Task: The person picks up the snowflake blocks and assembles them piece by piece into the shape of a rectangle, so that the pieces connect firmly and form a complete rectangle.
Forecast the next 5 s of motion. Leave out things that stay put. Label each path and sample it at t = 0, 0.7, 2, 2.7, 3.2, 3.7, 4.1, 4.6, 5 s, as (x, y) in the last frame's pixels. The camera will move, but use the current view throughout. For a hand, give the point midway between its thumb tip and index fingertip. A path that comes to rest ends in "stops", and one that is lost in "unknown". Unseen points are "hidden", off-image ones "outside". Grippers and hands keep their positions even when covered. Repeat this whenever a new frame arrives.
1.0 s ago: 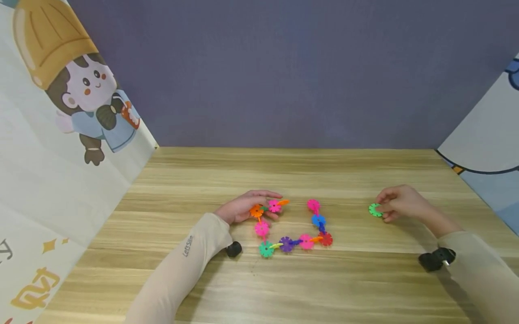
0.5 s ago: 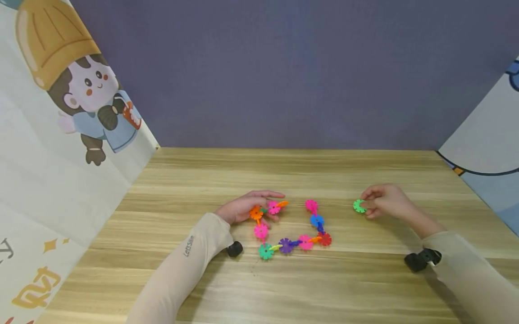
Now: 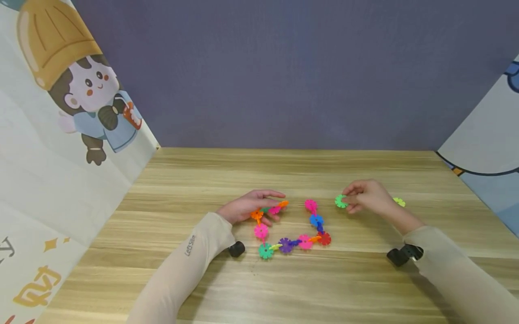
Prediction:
light green snowflake block: (341, 201) (316, 195) (297, 198) stops
right hand: (345, 200) (321, 194) (302, 196) (302, 198) (299, 200) (298, 202) (310, 195) (343, 190) (367, 188)

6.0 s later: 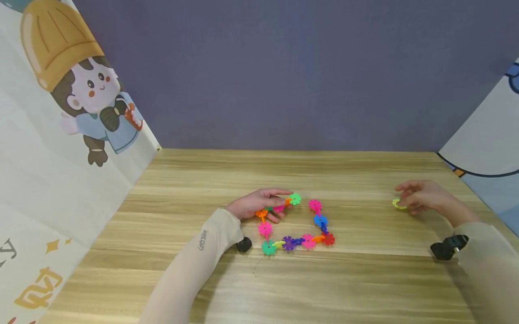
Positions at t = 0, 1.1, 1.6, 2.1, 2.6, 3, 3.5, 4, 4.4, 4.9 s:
yellow snowflake block: (399, 203) (393, 203) (378, 202) (355, 201) (336, 198) (323, 196) (310, 197) (305, 194) (303, 190) (300, 190)
right hand: (403, 197) (399, 204) (384, 203) (360, 201) (342, 198) (330, 195) (317, 196) (310, 194) stops

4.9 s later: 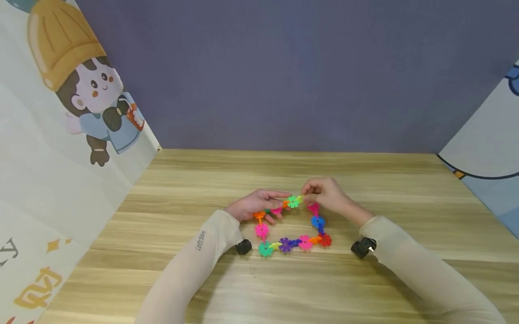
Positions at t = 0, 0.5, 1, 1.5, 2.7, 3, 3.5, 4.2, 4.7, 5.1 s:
yellow snowflake block: (300, 198) (301, 200) (303, 200) (303, 200) (301, 200) (301, 201) (305, 203) (307, 198) (305, 206) (303, 209)
right hand: (306, 199) (307, 201) (309, 200) (308, 201) (308, 201) (307, 202) (310, 203) (314, 199) (312, 205) (309, 209)

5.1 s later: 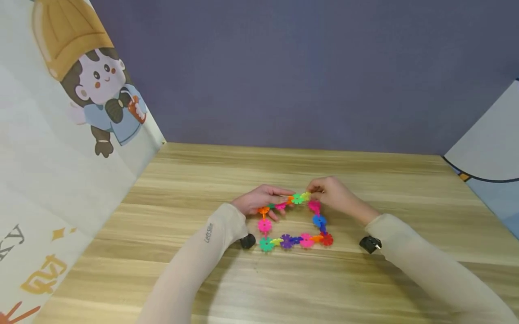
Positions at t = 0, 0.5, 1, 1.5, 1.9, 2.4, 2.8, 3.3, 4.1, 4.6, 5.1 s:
multicolored snowflake block frame: (294, 224) (294, 220) (297, 215) (295, 218) (296, 212) (298, 211) (297, 211) (295, 211) (297, 212) (300, 210) (303, 196)
light green snowflake block: (298, 199) (297, 195) (300, 192) (299, 194) (298, 190) (298, 190) (299, 191) (299, 191) (300, 192) (304, 191) (309, 178)
yellow snowflake block: (306, 196) (307, 193) (309, 190) (308, 192) (306, 187) (307, 187) (308, 188) (308, 189) (308, 190) (313, 189) (318, 177)
left hand: (294, 197) (294, 194) (296, 191) (295, 193) (294, 189) (295, 189) (295, 190) (295, 191) (295, 190) (286, 182) (273, 171)
right hand: (312, 196) (317, 192) (322, 192) (320, 198) (322, 190) (324, 186) (322, 186) (321, 186) (319, 190) (323, 188) (330, 177)

